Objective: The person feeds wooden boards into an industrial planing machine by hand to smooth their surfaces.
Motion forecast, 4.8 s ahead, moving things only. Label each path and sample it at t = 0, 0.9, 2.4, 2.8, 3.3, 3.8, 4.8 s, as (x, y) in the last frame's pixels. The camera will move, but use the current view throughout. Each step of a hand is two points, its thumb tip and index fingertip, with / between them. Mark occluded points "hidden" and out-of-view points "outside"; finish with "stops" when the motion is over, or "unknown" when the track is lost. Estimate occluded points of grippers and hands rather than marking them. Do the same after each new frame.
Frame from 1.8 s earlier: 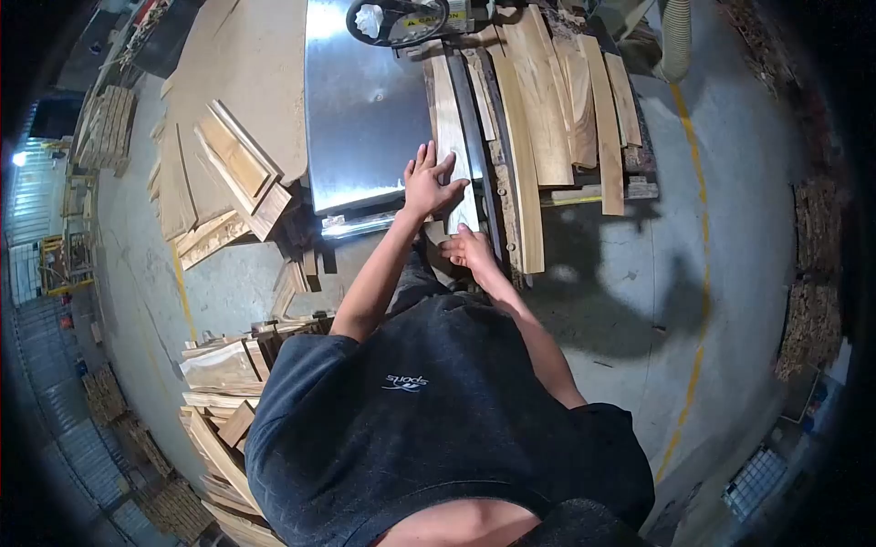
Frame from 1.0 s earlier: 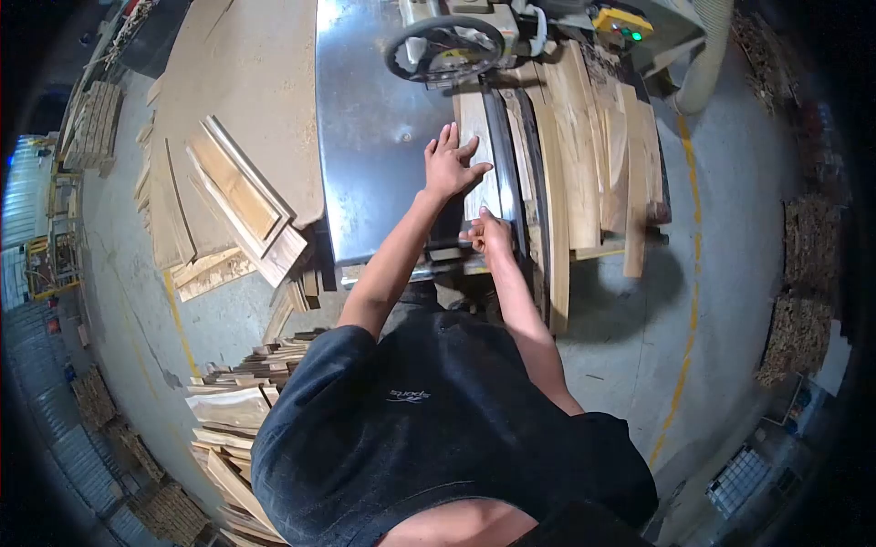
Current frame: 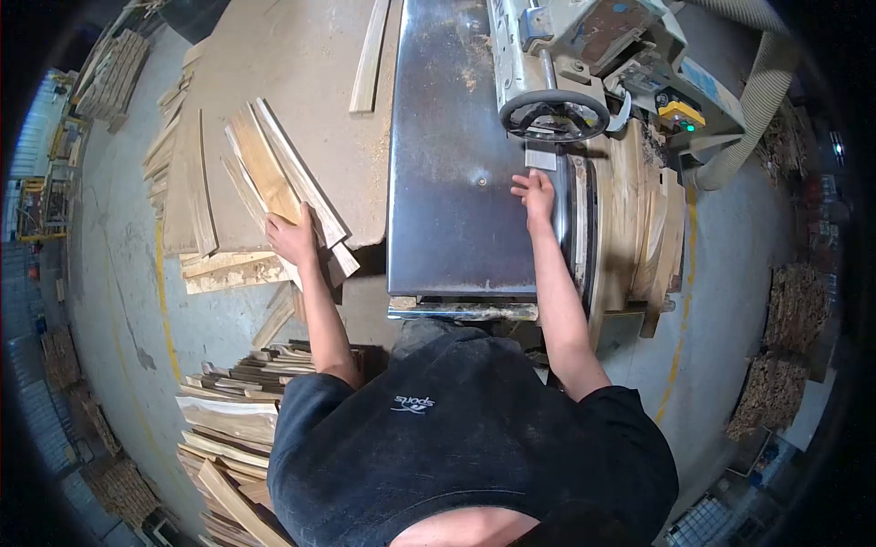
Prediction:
narrow grained wooden strip: (370, 52) (370, 52) (485, 253) (546, 277) (574, 288) (478, 262) (454, 224)
orange-brown wooden board: (266, 170) (266, 169) (275, 189) stops
left hand: (305, 204)/(267, 215) (304, 205)/(267, 215) (515, 324)/(503, 291) (541, 347)/(538, 319) (556, 336)/(551, 309) (492, 329)/(467, 289) (447, 285)/(443, 262)
right hand: (534, 171)/(527, 170) (520, 210)/(516, 209) (505, 351)/(496, 348) (528, 349)/(519, 347) (540, 344)/(528, 344) (496, 343)/(489, 348) (585, 310)/(607, 293)

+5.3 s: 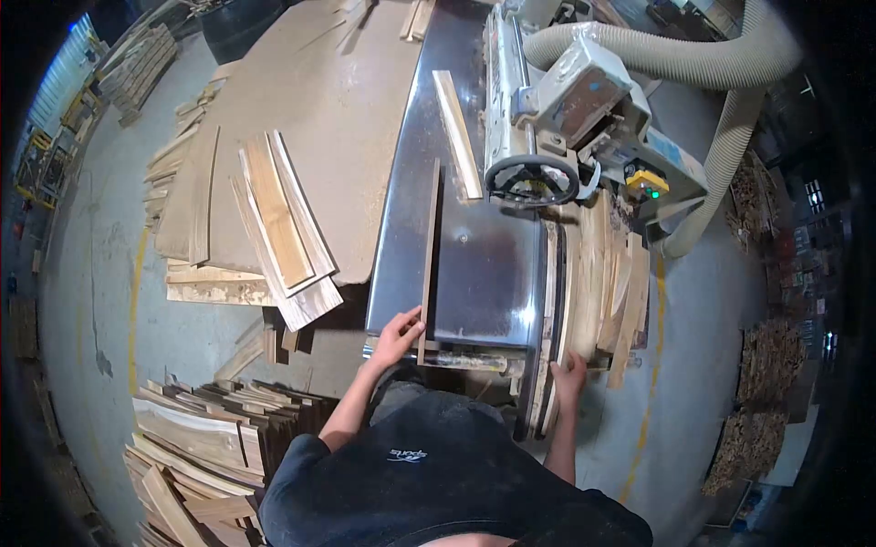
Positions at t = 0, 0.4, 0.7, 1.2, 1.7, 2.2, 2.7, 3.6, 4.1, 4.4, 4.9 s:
long yellowish wooden strip: (569, 321) (491, 294) (442, 276) (438, 267) (438, 264) (438, 256) (436, 257) (438, 255) (437, 255) (438, 253) (453, 273)
left hand: (423, 327)/(420, 308) (425, 327)/(417, 301) (434, 325)/(426, 292) (439, 318)/(424, 285) (439, 319)/(424, 285) (440, 320)/(424, 286) (439, 319)/(425, 286) (440, 318)/(425, 287) (439, 318)/(424, 288) (440, 318)/(425, 288) (410, 296)/(394, 272)
right hand: (554, 364)/(572, 347) (502, 354)/(505, 338) (440, 295)/(442, 284) (441, 298)/(441, 286) (440, 294)/(440, 286) (442, 286)/(442, 282) (442, 290)/(444, 284) (442, 291)/(444, 285) (442, 284)/(442, 283) (442, 284)/(443, 283) (456, 297)/(455, 298)

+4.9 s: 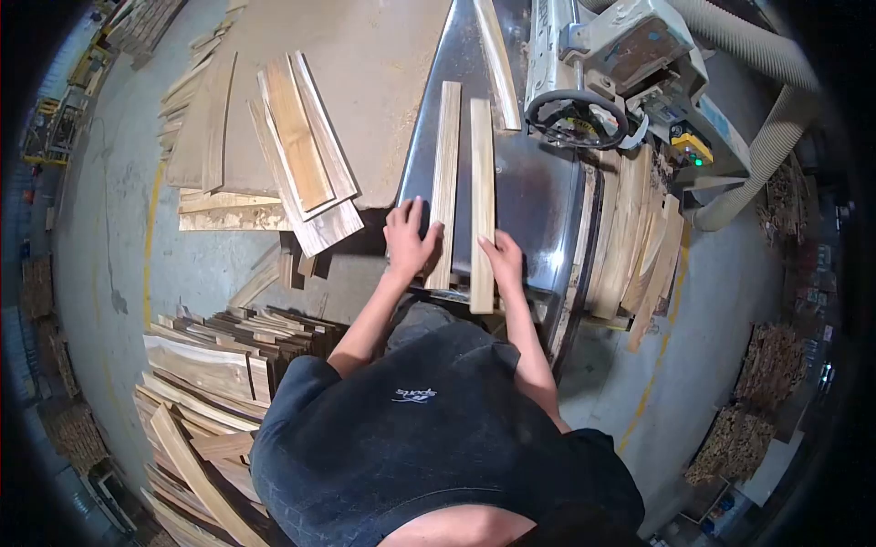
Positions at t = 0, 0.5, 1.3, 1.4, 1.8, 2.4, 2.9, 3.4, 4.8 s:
narrow grained wooden strip: (445, 185) (508, 221) (559, 236) (561, 230) (563, 207) (564, 204) (563, 206) (560, 219) hidden
long yellowish wooden strip: (483, 205) (568, 285) (577, 280) stops
narrow cream and tan wooden strip: (497, 62) (497, 62) (497, 62) (497, 62) (497, 62) (481, 42) (462, 82) (460, 84) (492, 226)
left hand: (437, 226)/(421, 199) (513, 282)/(511, 253) (560, 261)/(564, 231) (565, 242)/(567, 214) (503, 130)/(505, 122) (496, 61)/(487, 40) (472, 105)/(468, 82) (473, 108)/(468, 84) (492, 264)/(491, 235)
right hand: (485, 231)/(483, 231) (578, 338)/(577, 337) (523, 308)/(543, 289) (524, 288)/(545, 272) (521, 250)/(548, 243) (547, 253)/(545, 247) (544, 255)/(550, 257) (538, 261)/(529, 281) (514, 271)/(514, 262)

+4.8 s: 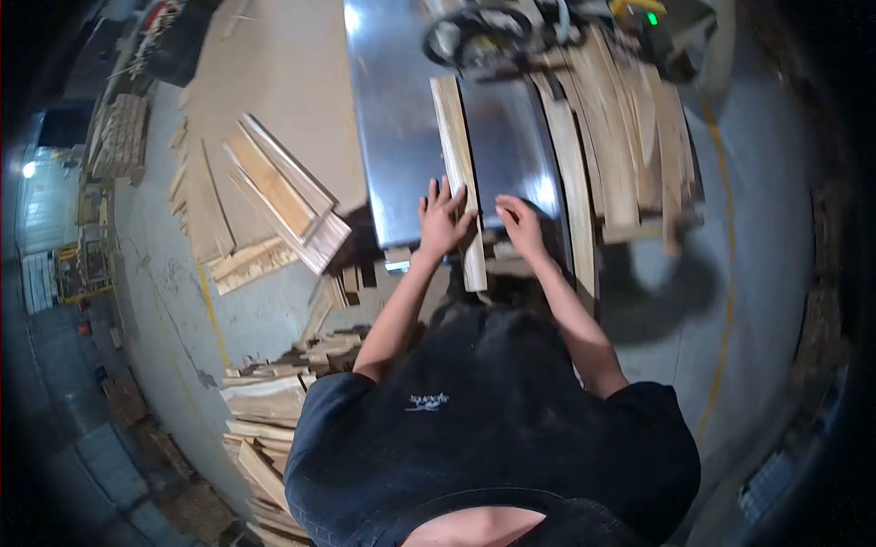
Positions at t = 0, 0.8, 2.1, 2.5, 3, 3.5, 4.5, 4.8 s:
narrow cream and tan wooden strip: (460, 178) (531, 143) hidden hidden hidden hidden hidden hidden
orange-brown wooden board: (272, 182) (272, 182) (451, 182) (524, 161) (521, 131) (507, 106) hidden hidden
wide brown board with pale wavy edge: (292, 168) (292, 168) (292, 168) (292, 168) (292, 168) (280, 181) (511, 168) (510, 150)
left hand: (474, 214)/(461, 187) (533, 123)/(516, 100) (484, 254)/(466, 229) (549, 216)/(537, 187) (472, 135)/(468, 114) (313, 200)/(278, 214) (528, 268)/(542, 205) (525, 222)/(535, 161)
right hand: (500, 212)/(498, 203) (509, 217)/(527, 185) (482, 298)/(477, 282) (543, 251)/(527, 253) (530, 174)/(518, 189) (510, 124)/(508, 134) (542, 262)/(532, 262) (534, 219)/(518, 247)

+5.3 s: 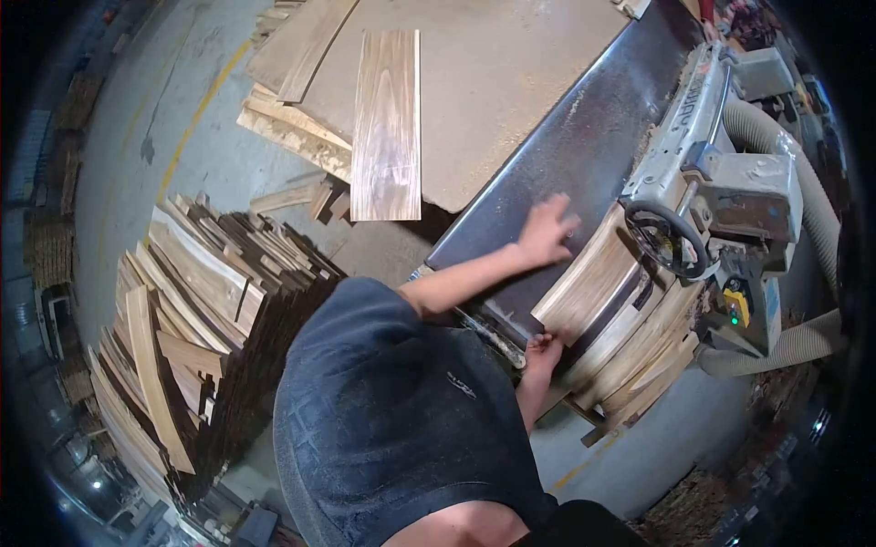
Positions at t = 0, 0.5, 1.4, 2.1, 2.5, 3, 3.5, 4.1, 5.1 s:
wide brown board with pale wavy edge: (589, 280) (591, 281) (626, 268) hidden hidden hidden hidden hidden hidden
wide brown straight-edged board: (387, 126) (392, 124) (516, 274) (567, 301) (587, 283) (602, 262) (631, 231) hidden hidden
bunch of long tan boards: (151, 383) (151, 383) (151, 383) (151, 383) (151, 383) (151, 383) (151, 383) (151, 383) (187, 388)
left hand: (569, 258)/(579, 220) (373, 187)/(337, 169) (460, 352)/(457, 305) (488, 357)/(532, 321) (532, 320)/(573, 277) (557, 284)/(573, 258) (456, 302)/(461, 281) (244, 443)/(243, 437) (223, 435)/(235, 419)
right hand: (570, 329)/(548, 332) (576, 321)/(556, 329) (509, 349)/(504, 332) (529, 372)/(508, 369) (567, 332)/(548, 333) (600, 296)/(582, 295) (615, 252)/(605, 242) (553, 300)/(560, 295) (180, 385)/(199, 367)

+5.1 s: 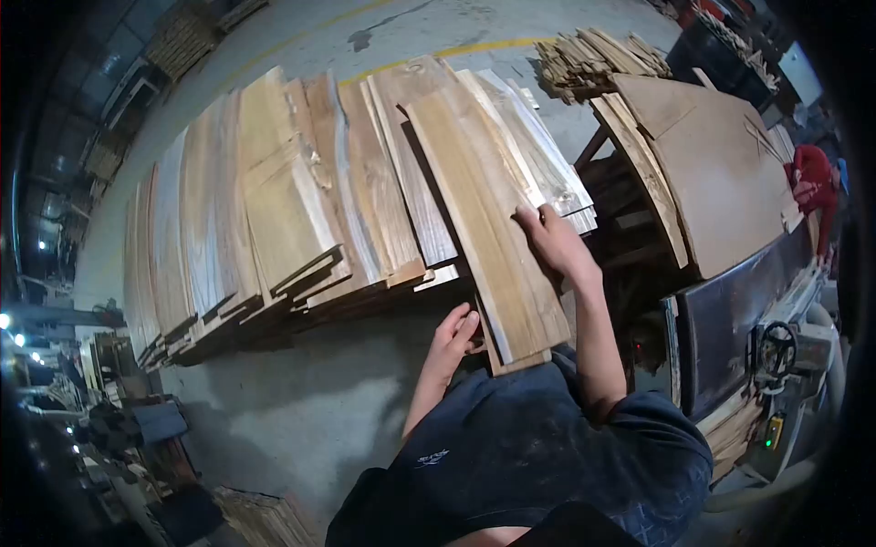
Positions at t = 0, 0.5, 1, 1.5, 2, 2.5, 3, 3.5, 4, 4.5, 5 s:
bunch of long tan boards: (486, 226) (620, 222) (704, 187) (711, 197) (710, 200) (710, 200) (710, 200) (710, 200) (710, 200) hidden hidden
left hand: (474, 316)/(476, 312) (554, 273)/(541, 253) (622, 184)/(613, 164) (558, 242)/(549, 232) (296, 337)/(326, 315) (271, 307)/(327, 298) (287, 319)/(344, 294) (310, 317)/(333, 285) (307, 331)/(305, 325) (298, 277)/(296, 308) (299, 335)/(304, 331)
right hand: (524, 211)/(539, 220) (567, 289)/(567, 265) (696, 215)/(697, 214) (675, 187)/(673, 187) (487, 171)/(473, 166) (331, 244)/(369, 205) (333, 244)/(355, 220) (337, 260)/(359, 225) (354, 268)/(370, 236) (329, 267)/(338, 243) (323, 279)/(355, 251)

